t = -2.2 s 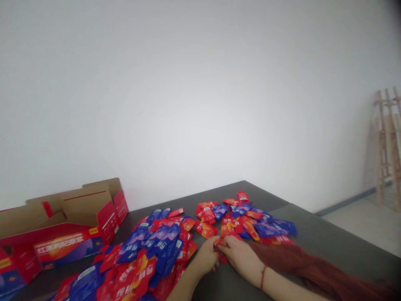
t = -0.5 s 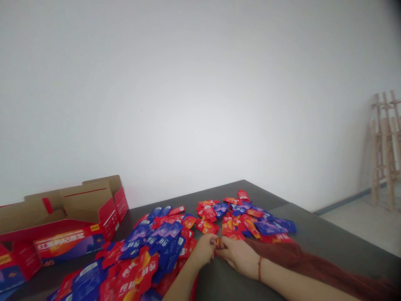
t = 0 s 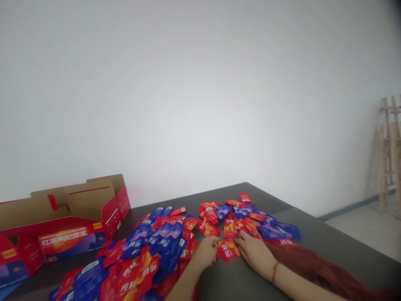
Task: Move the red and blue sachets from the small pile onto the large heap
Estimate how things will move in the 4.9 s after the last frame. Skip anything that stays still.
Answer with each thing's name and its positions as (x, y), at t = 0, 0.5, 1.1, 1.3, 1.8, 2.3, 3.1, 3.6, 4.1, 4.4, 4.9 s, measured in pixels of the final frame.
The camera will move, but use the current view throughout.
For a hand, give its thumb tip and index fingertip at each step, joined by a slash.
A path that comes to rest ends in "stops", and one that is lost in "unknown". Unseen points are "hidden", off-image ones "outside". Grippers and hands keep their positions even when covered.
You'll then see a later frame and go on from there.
red sachet: (228, 249) (231, 247) (230, 245) (233, 243) (235, 259) (228, 264) (230, 252) (222, 249) (171, 272) stops
red sachet: (209, 229) (209, 229) (209, 229) (209, 229) (209, 229) (209, 229) (209, 229) (209, 229) (209, 229) (210, 229) (231, 247)
left hand: (217, 248)/(220, 241) (218, 252)/(222, 246) (216, 252)/(219, 246) (214, 244)/(219, 240) (216, 262)/(223, 260) (213, 257)/(217, 257) (211, 253)/(211, 253) (207, 251)/(208, 252) (163, 220)/(164, 222) (217, 241)/(212, 232) (222, 252)/(221, 243)
right hand: (240, 247)/(234, 246) (246, 250)/(240, 250) (243, 245)/(237, 244) (248, 234)/(242, 228) (241, 257)/(236, 260) (230, 261)/(229, 264) (248, 257)/(241, 258) (234, 245)/(231, 249) (237, 242)/(234, 246) (237, 242)/(233, 245) (241, 235)/(234, 231)

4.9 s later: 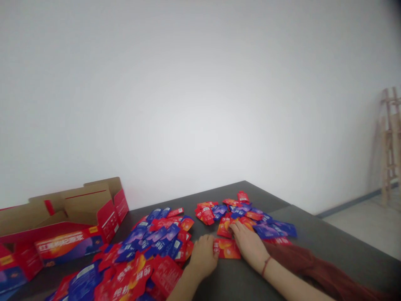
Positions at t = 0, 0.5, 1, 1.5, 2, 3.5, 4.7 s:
brown cloth: (316, 269) (314, 270) (312, 271) (303, 270) (302, 269) (300, 270) (305, 266)
red sachet: (226, 249) (223, 246) (222, 247) (215, 249) (220, 249) (216, 249) (223, 249)
left hand: (218, 254)/(217, 244) (209, 255)/(215, 257) (211, 255)/(218, 251) (204, 253)/(211, 238) (206, 256)/(210, 234) (213, 257)/(211, 235) (218, 260)/(215, 239)
right hand: (237, 236)/(230, 233) (237, 238)/(233, 241) (230, 238)/(228, 243) (221, 241)/(218, 246) (229, 243)/(226, 248) (222, 250)/(220, 256) (236, 253)/(228, 240)

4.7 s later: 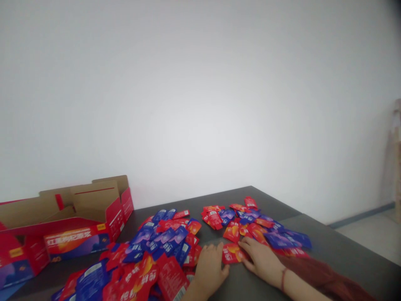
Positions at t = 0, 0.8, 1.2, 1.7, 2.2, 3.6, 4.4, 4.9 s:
brown cloth: (321, 278) (323, 279) (329, 280) (314, 278) (325, 280) (295, 270) stops
red sachet: (232, 253) (242, 271) (243, 271) (231, 274) (237, 259) (206, 255) hidden hidden
left hand: (226, 265)/(223, 243) (224, 270)/(230, 259) (224, 277)/(229, 267) (219, 264)/(225, 257) (220, 263)/(228, 257) (239, 261)/(241, 245) (218, 225)/(212, 213) (215, 208)/(205, 207)
right hand: (245, 259)/(236, 245) (245, 249)/(239, 246) (247, 245)/(240, 246) (232, 264)/(231, 273) (253, 255)/(247, 255) (265, 238)/(267, 224) (240, 227)/(242, 221) (246, 201)/(247, 199)

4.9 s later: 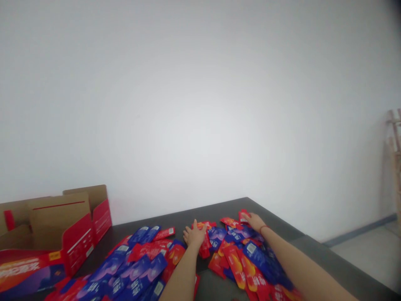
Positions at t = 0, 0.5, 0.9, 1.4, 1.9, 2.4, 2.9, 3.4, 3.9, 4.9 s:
pile of red and blue sachets: (241, 253) (241, 262) (245, 278) (238, 270) (239, 265) (242, 286) (253, 298) stops
red sachet: hidden (219, 219) (219, 219) (215, 218) (219, 215) (235, 294) hidden hidden hidden hidden
left hand: (205, 226)/(195, 223) (221, 238)/(215, 232) (225, 250)/(216, 244) (210, 225)/(209, 218) (218, 223)/(215, 219) (210, 272)/(212, 265) outside/(217, 289) outside/(215, 300) outside outside

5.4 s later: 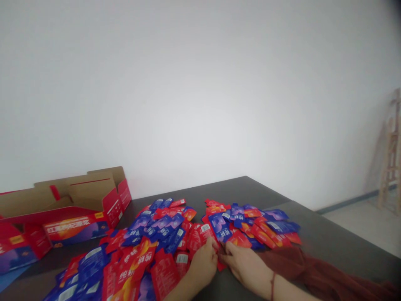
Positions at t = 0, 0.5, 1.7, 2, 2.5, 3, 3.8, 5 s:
brown cloth: (308, 270) (307, 269) (331, 273) (317, 272) (314, 270) (319, 269) (316, 268) (310, 275)
red sachet: (221, 258) (221, 256) (234, 248) (224, 260) (229, 256) (235, 250) (234, 249) (223, 260)
left hand: (212, 257)/(217, 250) (213, 257)/(217, 251) (228, 277)/(232, 273) (222, 274)/(217, 257) (221, 270)/(224, 255) (225, 263)/(230, 259) (227, 269)/(228, 257) (227, 282)/(235, 277)
right hand: (228, 263)/(222, 264) (230, 264)/(223, 262) (247, 228)/(247, 229) (234, 255)/(231, 257) (238, 245)/(234, 245) (241, 240)/(238, 241) (238, 235)/(231, 234) (227, 262)/(220, 265)

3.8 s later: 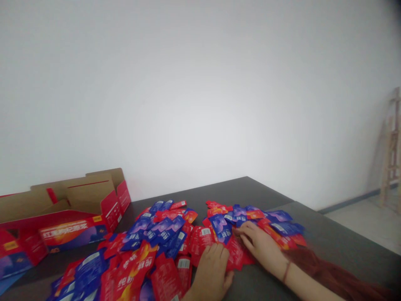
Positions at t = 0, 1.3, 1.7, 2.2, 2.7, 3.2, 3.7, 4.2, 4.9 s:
brown cloth: (323, 272) (316, 279) (324, 277) (327, 275) (328, 280) (329, 282) (325, 279) (325, 276) (319, 277)
red sachet: (237, 253) (225, 264) (233, 260) (236, 259) (233, 260) (231, 259) (236, 261) (233, 250) (164, 227)
red sachet: (206, 237) (206, 237) (206, 237) (206, 237) (206, 237) (206, 237) (206, 237) (206, 237) (211, 247)
left hand: (230, 274)/(231, 260) (230, 287)/(238, 281) (227, 287)/(231, 283) (226, 286)/(226, 283) (228, 287)/(230, 282) (227, 287)/(227, 284) (239, 279)/(233, 259) (211, 252)/(218, 249) (202, 237)/(197, 226)
right hand: (241, 238)/(234, 236) (230, 267)/(223, 269) (245, 255)/(235, 253) (255, 249)/(244, 242) (249, 263)/(243, 272) (244, 269)/(240, 278) (243, 253)/(230, 254) (244, 240)/(234, 240) (241, 257)/(229, 258)

